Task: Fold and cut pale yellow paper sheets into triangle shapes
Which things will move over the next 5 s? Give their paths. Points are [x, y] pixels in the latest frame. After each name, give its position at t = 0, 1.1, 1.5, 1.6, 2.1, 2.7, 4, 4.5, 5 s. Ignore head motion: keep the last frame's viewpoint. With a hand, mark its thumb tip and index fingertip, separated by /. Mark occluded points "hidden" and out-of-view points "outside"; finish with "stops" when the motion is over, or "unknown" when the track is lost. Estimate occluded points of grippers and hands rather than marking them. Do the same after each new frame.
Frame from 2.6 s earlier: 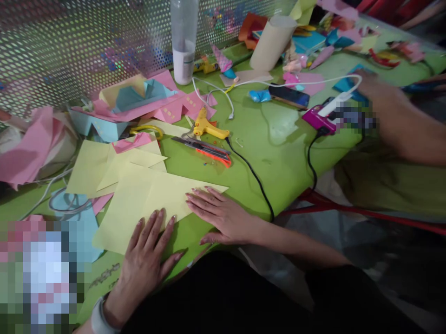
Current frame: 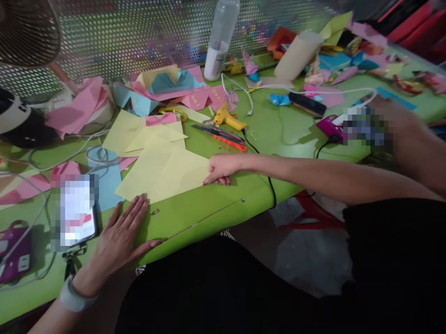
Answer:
pale yellow paper sheet: [167, 173] [168, 163] [169, 162] [170, 162] [168, 168] [170, 172] [195, 154] [178, 166] [177, 204]
left hand: [158, 243]/[150, 202] [200, 190]/[188, 194] [202, 189]/[189, 195] [203, 189]/[188, 196] [179, 198]/[160, 209] [149, 205]/[128, 222] [123, 170]/[125, 181] [155, 177]/[153, 169] [125, 211]/[160, 185]
right hand: [202, 188]/[218, 184] [195, 192]/[210, 186] [195, 192]/[210, 185] [194, 194]/[210, 185] [207, 188]/[224, 183] [234, 180]/[250, 173] [229, 160]/[232, 161] [221, 177]/[217, 147] [203, 137]/[197, 101]

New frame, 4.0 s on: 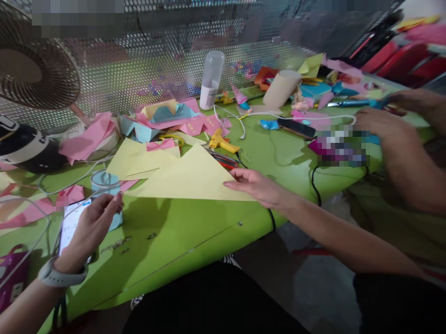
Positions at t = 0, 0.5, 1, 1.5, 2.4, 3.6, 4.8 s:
pale yellow paper sheet: [192, 178] [176, 190] [170, 230] [180, 214] [180, 192] [175, 184] [167, 182]
left hand: [125, 194]/[126, 204] [153, 201]/[152, 193] [120, 238]/[153, 213] [150, 245]/[170, 227] [147, 214]/[142, 214] [160, 220]/[177, 206] [159, 215]/[173, 201]
right hand: [223, 184]/[227, 184] [216, 200]/[213, 171] [197, 164]/[192, 134] [216, 214]/[197, 212] [196, 193]/[212, 196] [194, 206]/[180, 190] [183, 205]/[169, 183]

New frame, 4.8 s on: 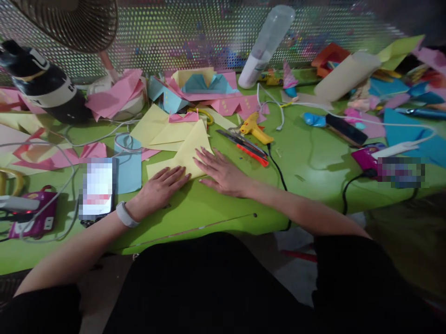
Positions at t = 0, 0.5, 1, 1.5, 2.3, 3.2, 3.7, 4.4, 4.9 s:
left hand: [175, 186]/[191, 176] [184, 200]/[190, 176] [173, 198]/[173, 166] [166, 207]/[164, 166] [183, 214]/[187, 176] unknown
right hand: [200, 182]/[191, 157] [201, 195]/[191, 169] [205, 190]/[196, 167] [206, 195]/[197, 168] [215, 191]/[206, 158] [209, 192]/[201, 156] [203, 206]/[189, 175] [200, 169]/[207, 167] [177, 190]/[193, 188]

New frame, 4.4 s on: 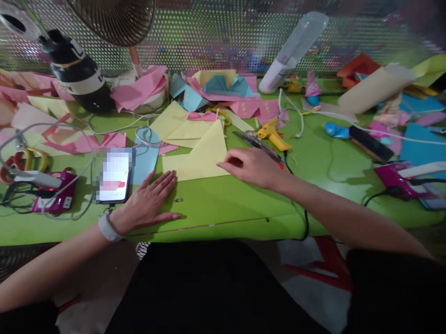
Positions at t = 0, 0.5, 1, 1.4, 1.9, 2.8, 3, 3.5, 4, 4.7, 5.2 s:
pale yellow paper sheet: [206, 156] [201, 154] [208, 156] [207, 153] [209, 152] [203, 160] [204, 157] [210, 151] [211, 150] stops
orange utility knife: [265, 150] [265, 150] [265, 150] [265, 150] [265, 150] [265, 150] [265, 150] [265, 150] [269, 142] [264, 144] [267, 160]
left hand: [179, 219]/[180, 177] [179, 220]/[180, 177] [178, 218]/[181, 176] [200, 177]/[187, 179] [212, 180]/[201, 185] [157, 185]/[144, 198] [171, 170]/[161, 182] [202, 197]/[210, 165] [202, 188]/[208, 157] [200, 188]/[209, 160] [201, 188]/[213, 163]
right hand: [216, 165]/[222, 165] [190, 184]/[206, 184] [238, 170]/[256, 172] [209, 181]/[227, 180] [209, 182]/[227, 180] [210, 184]/[227, 182] [210, 181]/[227, 181] [245, 168]/[258, 172] [270, 157]/[266, 146] [253, 148]/[256, 147] [252, 172]/[255, 166]

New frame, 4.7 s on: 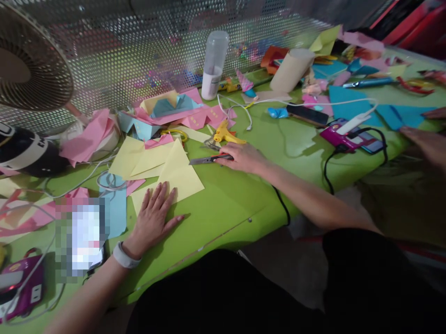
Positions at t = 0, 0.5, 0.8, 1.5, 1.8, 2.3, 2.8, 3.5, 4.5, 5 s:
orange utility knife: [217, 159] [224, 175] [223, 180] [219, 186] [217, 188] [221, 186] [211, 192] [206, 195] [201, 194] [200, 194]
left hand: [181, 217]/[177, 188] [182, 217]/[182, 190] [182, 217]/[184, 191] [183, 218]/[184, 192] [183, 218]/[184, 191] [185, 220]/[177, 188] [185, 221]/[175, 188] [185, 221]/[175, 189] [188, 219]/[175, 186] [152, 206]/[162, 193]
right hand: [216, 160]/[219, 156] [223, 182]/[225, 174] [222, 184]/[217, 176] [223, 187]/[213, 180] [224, 190]/[214, 182] [227, 188]/[220, 179] [214, 193]/[210, 185] [212, 196]/[205, 189] stops

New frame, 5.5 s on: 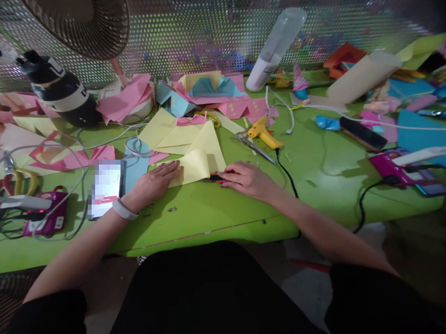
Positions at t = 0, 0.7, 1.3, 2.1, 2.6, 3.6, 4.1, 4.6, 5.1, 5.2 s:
orange utility knife: [218, 179] [211, 183] [205, 185] [205, 182] [204, 184] [200, 188] [197, 189] [196, 189] [202, 189] [201, 189]
left hand: [168, 179]/[181, 169] [169, 179]/[181, 169] [166, 179]/[181, 169] [174, 186]/[182, 172] [174, 186]/[182, 173] [165, 182]/[179, 171] [165, 182]/[179, 171] [165, 182]/[179, 171] [162, 188]/[177, 177] [161, 188]/[174, 177]
right hand: [223, 184]/[216, 177] [218, 187]/[212, 180] [212, 190]/[207, 182] [210, 187]/[205, 181] [209, 190]/[204, 184] [208, 193]/[203, 187] [204, 194]/[198, 187] [201, 194]/[195, 185] [206, 194]/[202, 185] [207, 194]/[202, 186]

